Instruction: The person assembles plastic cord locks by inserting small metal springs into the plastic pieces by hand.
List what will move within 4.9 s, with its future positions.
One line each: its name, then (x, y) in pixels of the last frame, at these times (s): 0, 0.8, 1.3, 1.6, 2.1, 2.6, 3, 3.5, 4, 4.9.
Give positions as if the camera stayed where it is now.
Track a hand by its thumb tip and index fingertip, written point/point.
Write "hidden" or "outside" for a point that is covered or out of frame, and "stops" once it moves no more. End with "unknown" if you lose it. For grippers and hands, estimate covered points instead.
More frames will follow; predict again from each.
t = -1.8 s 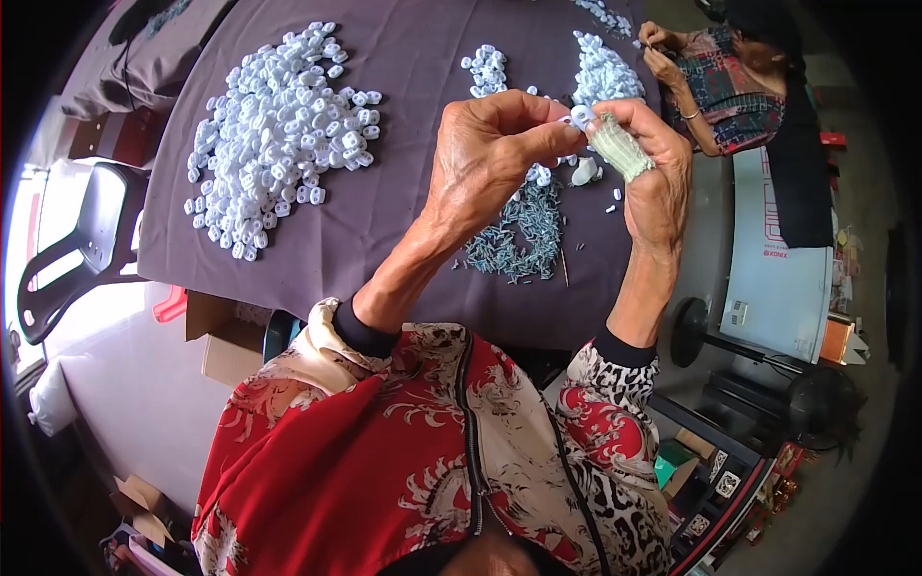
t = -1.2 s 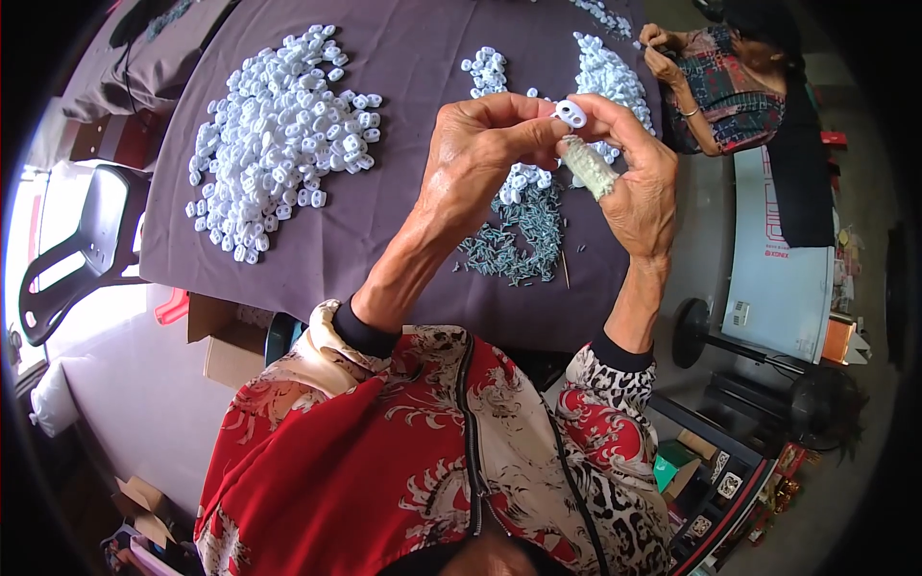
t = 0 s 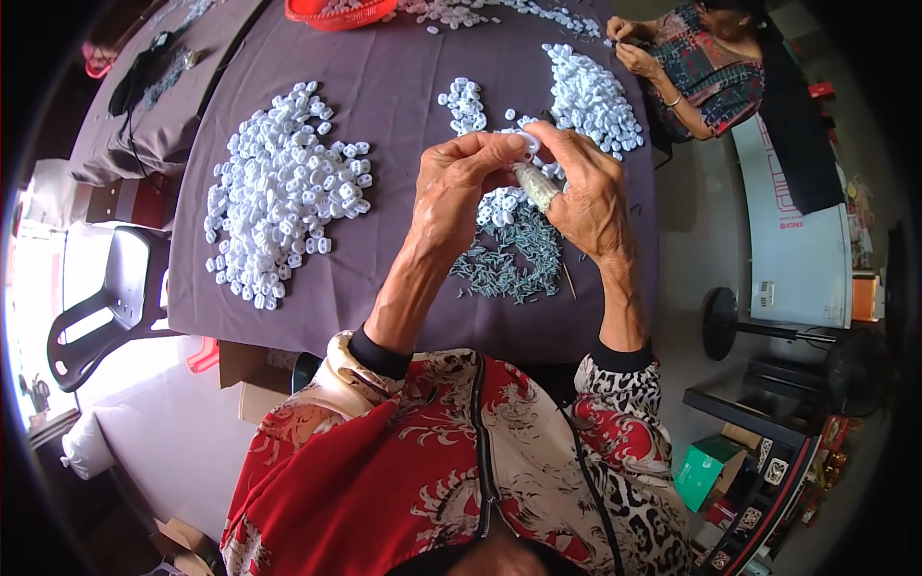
white plastic cord lock: (527, 144) (532, 150) hidden hidden hidden (529, 150) (425, 134) hidden hidden hidden
left hand: (516, 139)/(524, 148) (517, 142)/(525, 153) (521, 144)/(527, 154) (518, 145)/(525, 154) (518, 146)/(527, 154) (511, 140)/(519, 152) (411, 128)/(420, 130) (340, 160)/(332, 145) (447, 204)/(445, 192) (435, 195)/(433, 193)
right hand: (540, 168)/(532, 129) (555, 169)/(537, 133) (545, 171)/(538, 139) (552, 170)/(536, 138) (548, 167)/(538, 143) (527, 173)/(530, 135) (522, 195)/(522, 185) (479, 192)/(466, 184) (501, 197)/(490, 189) (476, 229)/(474, 224)

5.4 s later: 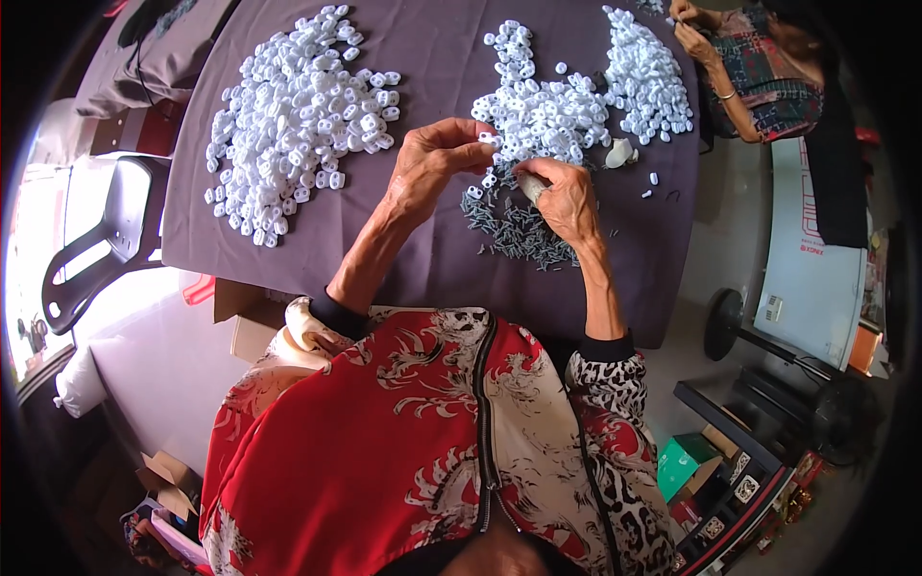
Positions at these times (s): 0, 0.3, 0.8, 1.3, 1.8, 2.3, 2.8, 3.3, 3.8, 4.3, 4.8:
small white plastic plunger: (487, 138) (498, 142) (498, 134) (512, 122) (535, 96) (560, 123) (542, 126) (527, 129) (590, 85) (606, 80) (606, 85)
small metal spring: hidden hidden hidden hidden hidden hidden hidden hidden (608, 97) (626, 85) (626, 91)
left hand: (489, 144)/(491, 140) (492, 137)/(495, 138) (488, 126)/(493, 129) (501, 119)/(506, 118) (541, 105)/(545, 98) (555, 126)/(556, 128) (526, 150)/(524, 148) (518, 121)/(522, 122) (573, 81)/(585, 75) (596, 82)/(603, 74) (595, 88)/(601, 77)
right hand: (527, 181)/(517, 169) (534, 171)/(529, 165) (531, 143)/(527, 129) (556, 134)/(546, 122) (590, 127)/(580, 111) (587, 121)/(573, 116) (565, 135)/(557, 132) (557, 144)/(549, 145) (624, 107)/(615, 95) (649, 103)/(643, 80) (648, 105)/(638, 86)

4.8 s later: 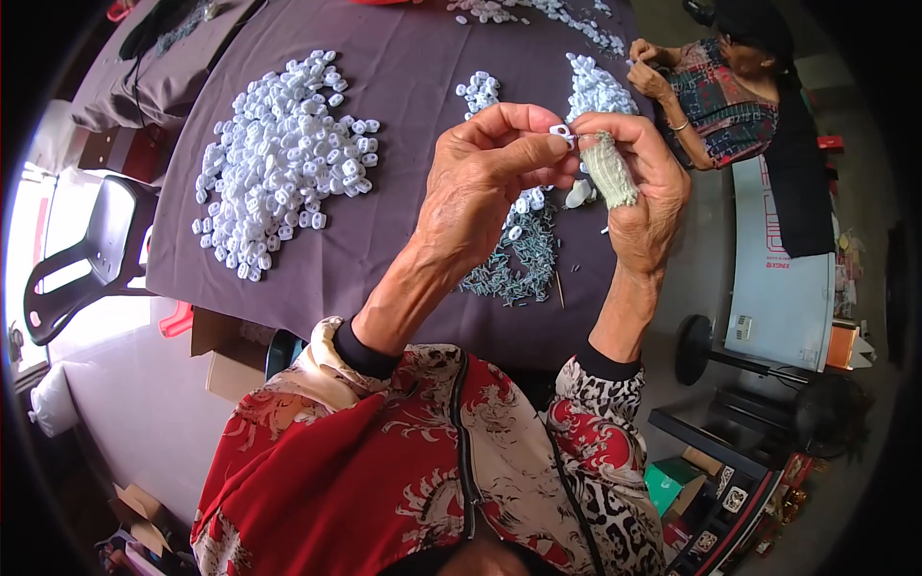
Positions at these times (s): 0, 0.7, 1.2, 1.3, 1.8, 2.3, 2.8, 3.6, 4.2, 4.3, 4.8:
small white plastic plunger: (562, 132) (556, 128) (551, 125) (549, 125) (549, 124) (546, 124) (528, 119) (488, 92) (504, 107) (506, 109) (517, 123)
small metal spring: (579, 137) (574, 132) (569, 129) (567, 127) (568, 127) (562, 126) (537, 109) (501, 87) (516, 103) (518, 104) (528, 119)
left hand: (552, 136)/(558, 126) (550, 132)/(554, 123) (545, 130)/(549, 121) (543, 130)/(548, 121) (545, 129)/(547, 121) (542, 127)/(544, 121) (525, 122)/(532, 114) (485, 94)/(490, 88) (500, 109)/(505, 104) (503, 110)/(509, 105) (516, 122)/(520, 121)
right hand: (598, 147)/(589, 131) (595, 141)/(582, 123) (589, 134)/(577, 119) (587, 134)/(576, 119) (601, 156)/(572, 115) (575, 131)/(572, 119) (559, 123)/(547, 108) (492, 215)/(487, 201) (525, 233)/(517, 220) (526, 227)/(520, 217) (588, 137)/(578, 121)

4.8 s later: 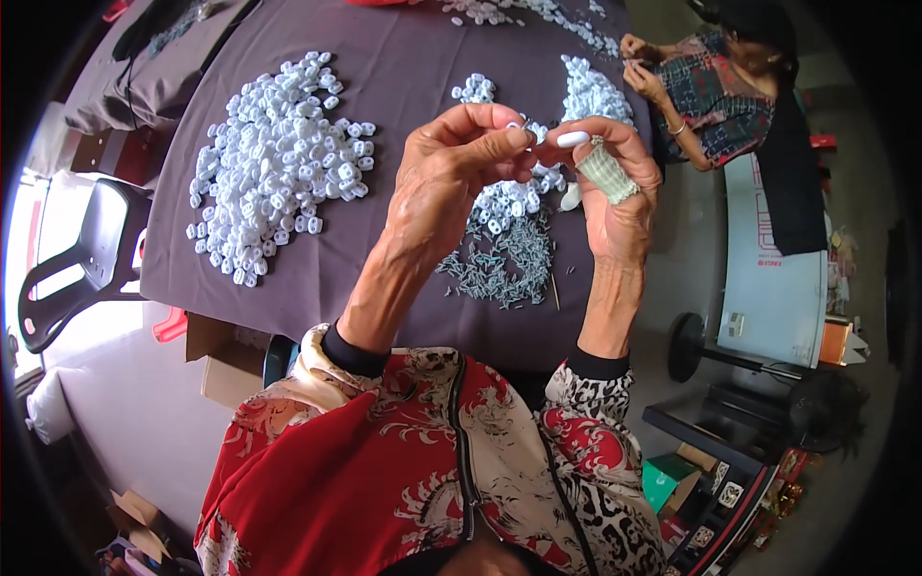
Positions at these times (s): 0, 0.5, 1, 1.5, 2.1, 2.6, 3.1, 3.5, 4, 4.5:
small white plastic plunger: (516, 128) (500, 112) (496, 114) (516, 123) (514, 127) (521, 126) (525, 129) (533, 135) (533, 141) (532, 147)
small metal spring: (527, 124) (512, 105) (509, 107) (531, 119) (528, 122) hidden hidden hidden hidden hidden
white plastic cord lock shell: (572, 140) (532, 106) (528, 117) (555, 115) (548, 107) (546, 109) (539, 118) (542, 124) (536, 126) (540, 133)
left hand: (515, 128)/(519, 126) (508, 117)/(508, 111) (499, 114)/(503, 111) (520, 124)/(522, 117) (527, 132)/(522, 122) (535, 135)/(528, 121) (530, 128)/(523, 117) (536, 138)/(536, 133) (516, 124)/(530, 133) (515, 116)/(529, 141)
right hand: (586, 142)/(576, 126) (547, 112)/(548, 93) (545, 122)/(537, 113) (565, 123)/(561, 117) (567, 119)/(559, 113) (561, 118)/(553, 117) (555, 131)/(555, 119) (560, 132)/(555, 126) (551, 154)/(549, 111) (551, 161)/(543, 115)

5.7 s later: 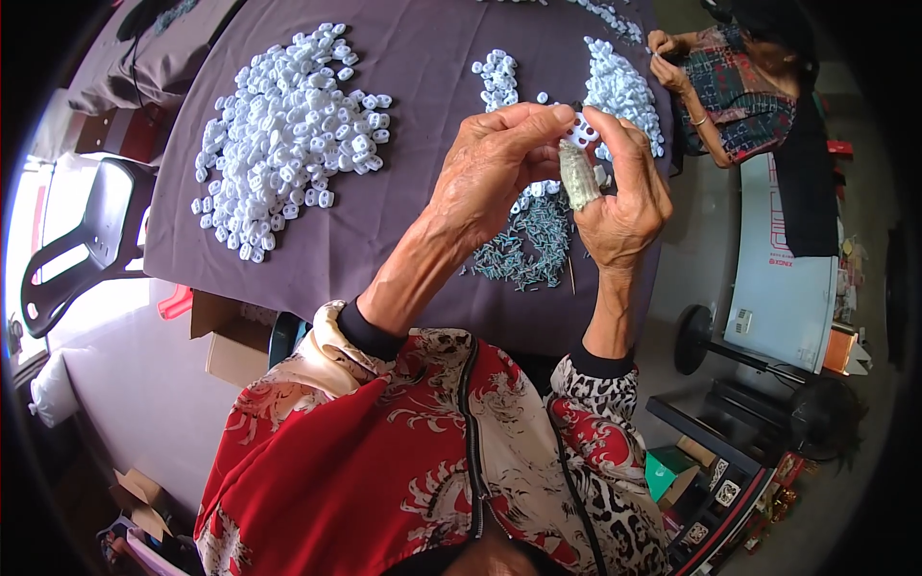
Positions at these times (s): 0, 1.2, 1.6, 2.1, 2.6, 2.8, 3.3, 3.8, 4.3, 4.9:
left hand: (563, 107)/(571, 129) (580, 134)/(581, 133) (577, 137)/(580, 135) (579, 142)/(581, 140) (571, 147)/(575, 144) (570, 147)/(575, 144) (570, 144)/(575, 144) (573, 142)/(574, 143) (576, 137)/(573, 129) (558, 119)/(567, 127)
right hand: (576, 144)/(590, 109) (621, 137)/(610, 106) (619, 148)/(605, 106) (623, 132)/(618, 105) (612, 136)/(603, 108) (609, 139)/(601, 112) (613, 143)/(607, 116) (604, 140)/(601, 115) (613, 142)/(596, 111) (569, 153)/(587, 105)

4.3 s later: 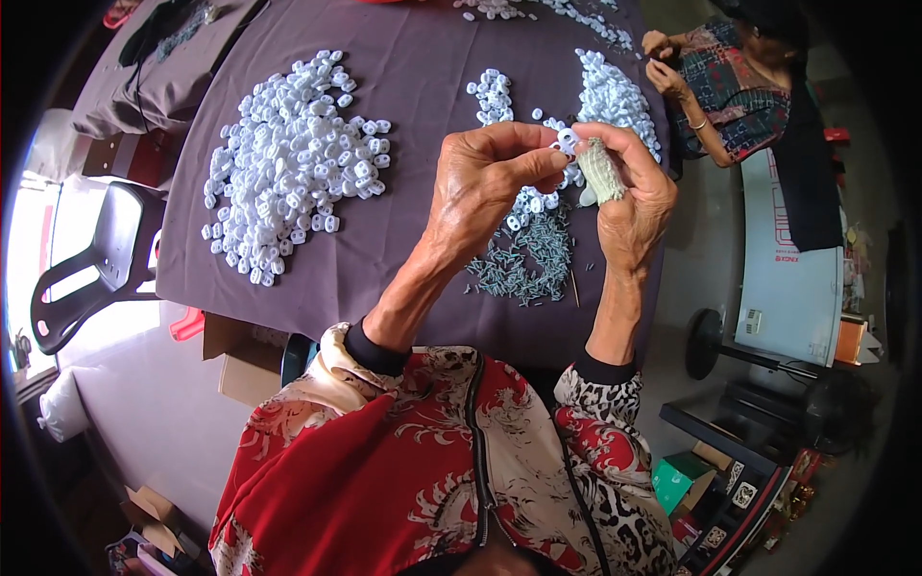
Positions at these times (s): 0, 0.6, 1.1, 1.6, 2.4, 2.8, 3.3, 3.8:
white plastic cord lock shell: (568, 141) (567, 139) (569, 150) (560, 150) (565, 160) stops
left hand: (565, 153)/(562, 145) (546, 136)/(556, 143) (554, 138)/(559, 146) (545, 129)/(551, 140) (550, 144)/(556, 151) stops
right hand: (601, 155)/(583, 125) (560, 169)/(573, 120) (574, 181)/(572, 128) (573, 165)/(561, 121) (566, 174)/(571, 142) (580, 172)/(572, 150) (570, 178)/(572, 152) (559, 178)/(564, 140)

